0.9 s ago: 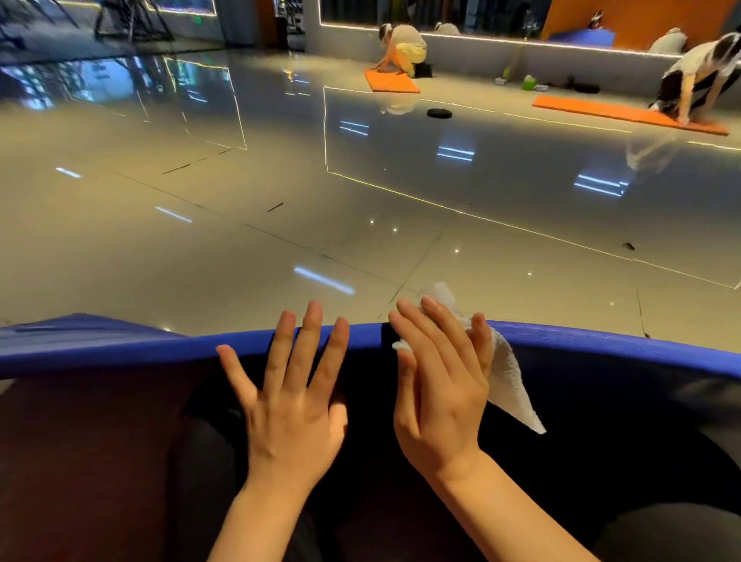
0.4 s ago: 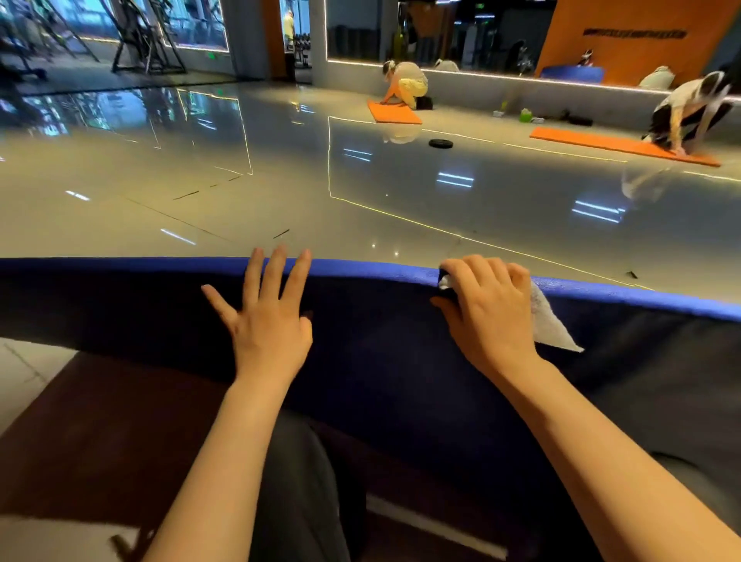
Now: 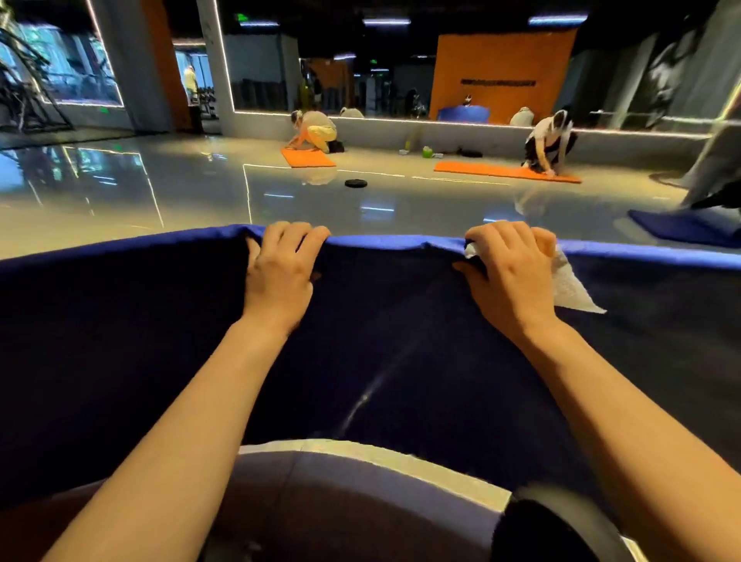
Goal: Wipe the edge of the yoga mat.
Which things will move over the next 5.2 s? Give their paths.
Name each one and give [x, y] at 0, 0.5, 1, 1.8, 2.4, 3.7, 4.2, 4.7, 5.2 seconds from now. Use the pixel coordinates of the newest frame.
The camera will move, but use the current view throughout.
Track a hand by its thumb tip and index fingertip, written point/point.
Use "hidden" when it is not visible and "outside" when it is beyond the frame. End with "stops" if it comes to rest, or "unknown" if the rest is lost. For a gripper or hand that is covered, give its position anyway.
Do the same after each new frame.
blue yoga mat: [382, 336] [453, 366] [439, 369] [471, 291] [492, 387] [560, 452] [566, 422] [532, 449] [510, 462]
white wet wipe: [564, 284] [683, 357] [604, 349] [660, 256] [601, 439] outside outside outside outside
left hand: [298, 279]/[315, 236] [353, 342]/[375, 289] [363, 343]/[382, 289] [414, 300]/[411, 293] [437, 364]/[433, 354] [591, 506]/[590, 509] [577, 450]/[574, 454] [522, 523]/[516, 522] outside
right hand: [464, 262]/[472, 245] [572, 336]/[579, 317] [506, 315]/[506, 298] [572, 251]/[563, 237] [600, 439]/[588, 411] outside outside outside outside

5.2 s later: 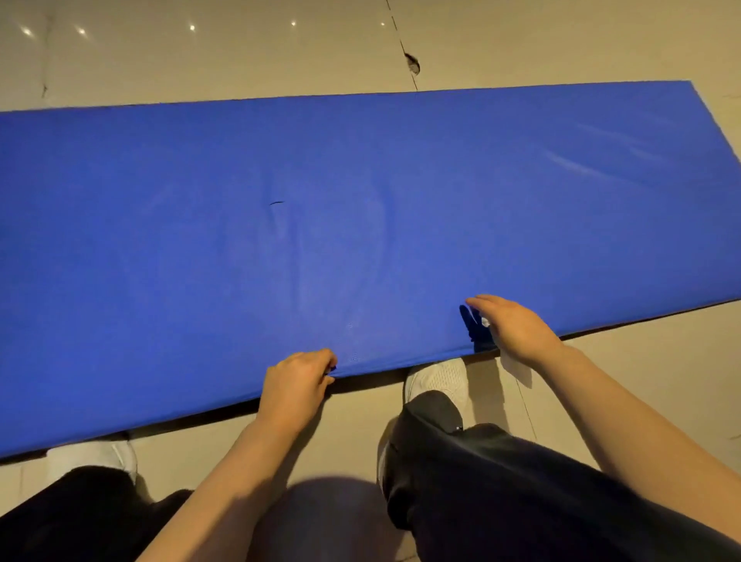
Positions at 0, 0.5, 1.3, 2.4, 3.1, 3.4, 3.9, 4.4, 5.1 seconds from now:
white wet wipe: [509, 359] [456, 348] [441, 350] [588, 421] [439, 408] [436, 396] outside outside outside
left hand: [334, 375]/[331, 360] [314, 365]/[273, 311] [291, 402]/[269, 360] outside [218, 433]/[215, 397] [238, 390]/[238, 361] outside outside outside
right hand: [494, 318]/[473, 296] [426, 318]/[419, 292] [435, 347]/[435, 319] [542, 348]/[496, 310] [438, 372]/[419, 340] [433, 366]/[422, 343] outside outside outside

